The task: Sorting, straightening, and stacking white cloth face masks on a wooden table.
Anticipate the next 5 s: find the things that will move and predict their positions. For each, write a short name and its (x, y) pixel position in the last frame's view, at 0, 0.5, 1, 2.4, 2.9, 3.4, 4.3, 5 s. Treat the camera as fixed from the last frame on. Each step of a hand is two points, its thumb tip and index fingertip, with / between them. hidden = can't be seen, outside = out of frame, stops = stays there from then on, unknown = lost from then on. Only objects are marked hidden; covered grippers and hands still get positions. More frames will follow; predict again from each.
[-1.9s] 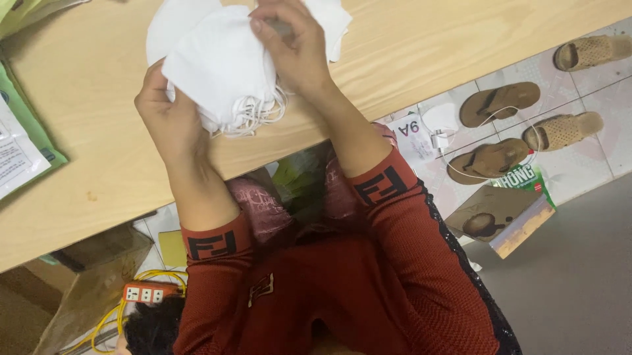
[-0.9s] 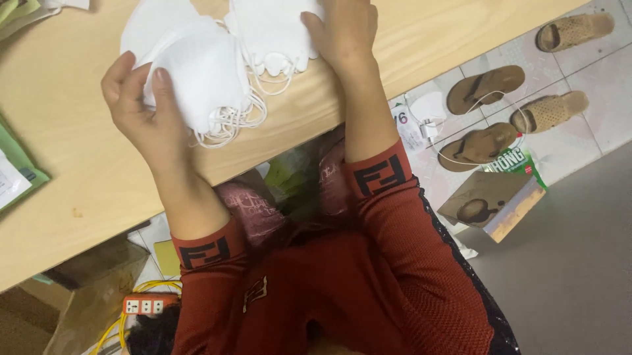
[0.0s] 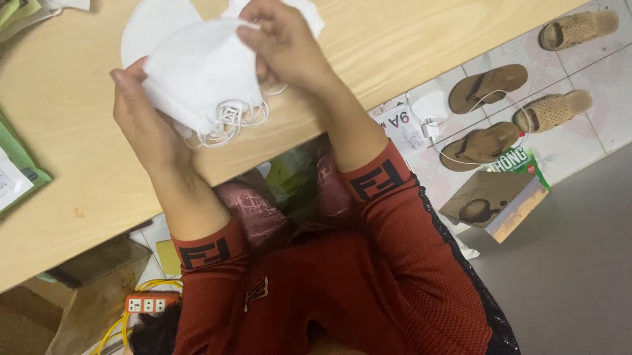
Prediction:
white face mask: (202, 71) (194, 84) (197, 85) hidden hidden hidden hidden hidden
white face mask: hidden (265, 31) (269, 25) (261, 26) (205, 89) (201, 103) (204, 91) (202, 90)
white face mask: hidden hidden hidden hidden hidden hidden (261, 26) (270, 15)
stack of white face masks: (205, 108) (197, 106) (199, 107) (187, 93) (203, 120) (200, 124) (208, 106) (206, 106)
left hand: (131, 73)/(157, 65) (150, 83)/(160, 71) (146, 86)/(154, 71) (147, 80)/(151, 70) (148, 73)/(169, 73) (140, 79)/(162, 89) (160, 82)/(163, 64) (158, 79)/(164, 66)
right hand: (240, 30)/(243, 28) (291, 23)/(308, 0) outside outside (219, 43)/(228, 47) (211, 82)/(213, 63) (273, 25)/(285, 2) outside/(314, 3)

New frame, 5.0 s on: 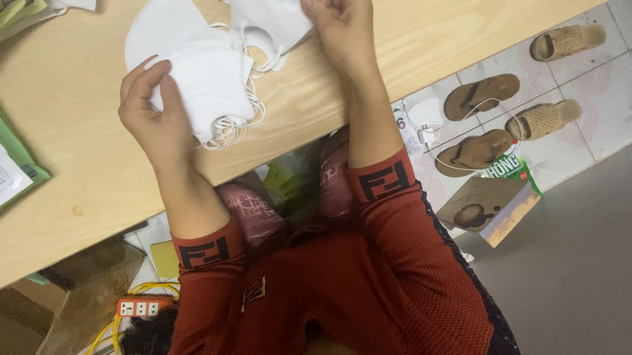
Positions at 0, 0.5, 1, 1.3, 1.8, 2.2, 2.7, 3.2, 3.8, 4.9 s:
white face mask: (274, 20) (216, 91) (207, 88) hidden hidden hidden hidden hidden hidden hidden
white face mask: hidden (253, 19) (266, 18) (235, 41) (96, 74) (108, 66) (124, 70) (133, 73) hidden hidden
stack of white face masks: (209, 106) (215, 109) (209, 105) (185, 93) (203, 79) (226, 64) (238, 57) stops
white face mask: hidden hidden hidden hidden hidden hidden hidden (250, 55) (197, 73) (196, 83)
left hand: (162, 79)/(169, 66) (171, 76)/(176, 71) (160, 76)/(162, 69) (126, 74)/(139, 65) (79, 90)/(18, 107) (83, 92)/(63, 85) (95, 86)/(78, 76) (98, 87)/(89, 71) (168, 76)/(162, 64) (157, 75)/(161, 76)
right hand: outside/(317, 9) (266, 29)/(268, 22) (292, 2)/(301, 10) (267, 12)/outside (199, 107)/(195, 39) (228, 116)/(194, 83) (260, 79)/(251, 35) (265, 34)/(270, 21) (228, 42)/(228, 32) (230, 47)/(234, 47)

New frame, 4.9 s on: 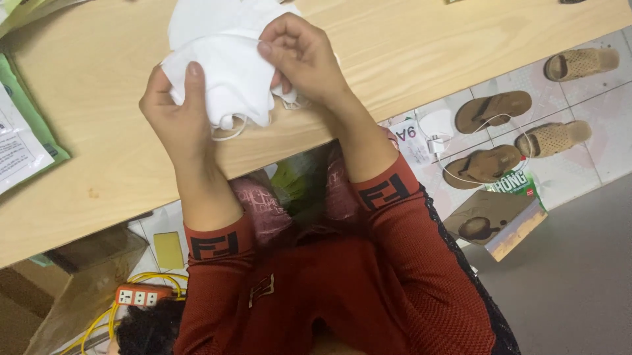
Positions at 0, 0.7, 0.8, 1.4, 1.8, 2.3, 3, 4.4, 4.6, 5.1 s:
white face mask: (225, 74) (183, 57) (181, 57) (193, 75) (205, 81) (207, 81) hidden hidden hidden hidden
white face mask: hidden (273, 51) (275, 50) (254, 53) (270, 39) (259, 41) (244, 75) (175, 50) (170, 52) hidden
white face mask: hidden hidden hidden hidden hidden hidden hidden (267, 48) (273, 28) (224, 65)
left hand: (189, 64)/(192, 65) (154, 73)/(159, 55) (150, 74)/(155, 54) (176, 62)/(176, 45) (176, 64)/(182, 64) (182, 66)/(169, 52) (204, 71)/(195, 54) (137, 71)/(135, 56) (135, 73)/(134, 58) (182, 66)/(182, 62)
right hand: (261, 42)/(265, 42) (299, 26)/(297, 7) (303, 16)/(303, 2) (279, 25)/(285, 20) (300, 5)/(305, 2) (300, 6)/(306, 1) (273, 24)/(276, 22) (293, 35)/(295, 19) (306, 2)/outside (256, 35)/(256, 30)

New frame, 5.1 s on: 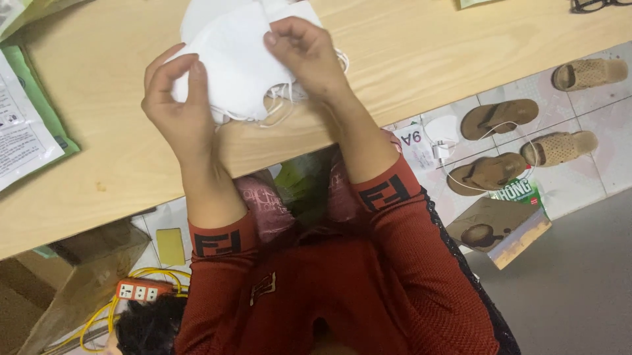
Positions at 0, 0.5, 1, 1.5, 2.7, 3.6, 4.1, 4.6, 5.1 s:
white face mask: (237, 64) (216, 58) hidden hidden hidden hidden hidden hidden hidden
white face mask: hidden (290, 40) (239, 58) (193, 52) hidden hidden hidden hidden hidden
white face mask: hidden hidden hidden (283, 45) (170, 46) (211, 55) hidden hidden hidden
white face mask: hidden hidden hidden hidden (271, 46) (333, 24) (246, 58) (274, 19) (289, 17)
left hand: (196, 64)/(196, 60) (173, 64)/(175, 59) (191, 63)/(193, 56) (155, 63)/(146, 53) (138, 69)/(117, 52) (174, 67)/(176, 56) (211, 61)/(214, 60) outside (243, 4)/(250, 11)
right hand: (269, 35)/(269, 31) (311, 27)/(314, 4) (278, 26)/(282, 25) (301, 39)/(314, 6) (279, 54)/(295, 14) outside/(373, 6) (291, 24)/(284, 24) unknown

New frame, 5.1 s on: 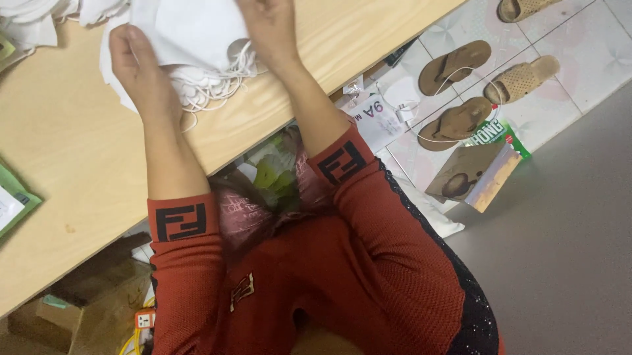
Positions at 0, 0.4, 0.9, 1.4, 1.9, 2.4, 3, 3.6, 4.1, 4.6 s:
white face mask: (193, 30) (151, 54) (151, 100) (151, 100) hidden hidden hidden hidden hidden hidden
white face mask: hidden hidden (185, 44) (203, 39) (157, 89) (156, 84) (117, 101) hidden hidden hidden
white face mask: hidden hidden hidden hidden hidden hidden (183, 57) (162, 85) (150, 89) (154, 94)
left hand: (129, 31)/(144, 35) (118, 46)/(67, 30) (124, 114)/(114, 109) (121, 123)/(108, 112) (127, 113)/(127, 98) (100, 120)/(107, 109) (100, 132)/(102, 120) (134, 111)/(137, 109) (123, 115)/(124, 115) (123, 116)/(119, 111)

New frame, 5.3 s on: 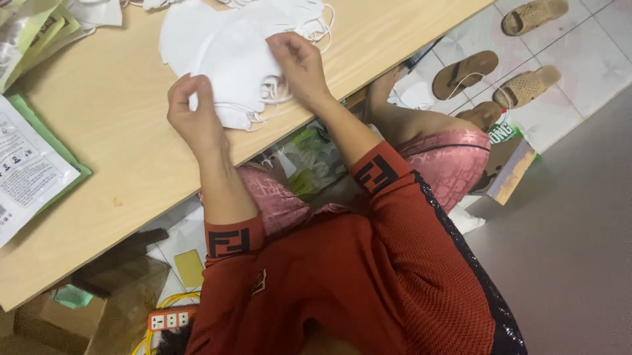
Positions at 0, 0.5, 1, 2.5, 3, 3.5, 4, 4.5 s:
white face mask: (237, 64) (189, 61) (189, 61) (189, 61) (189, 61) hidden hidden hidden
white face mask: hidden (261, 30) (256, 30) (257, 27) (258, 19) (223, 58) (221, 58) (213, 60)
left hand: (201, 79)/(202, 80) (168, 89)/(156, 80) (174, 90)/(166, 84) (176, 92)/(168, 85) (173, 95)/(166, 86) (202, 86)/(196, 79) (194, 89)/(189, 85) (186, 91)/(182, 89)
right hand: (276, 41)/(269, 41) (284, 29)/(287, 19) (282, 35)/(283, 33) (282, 32)/(283, 32) (291, 22)/(292, 20) (260, 60)/(258, 58) (259, 55)/(259, 53) (271, 49)/(263, 37)

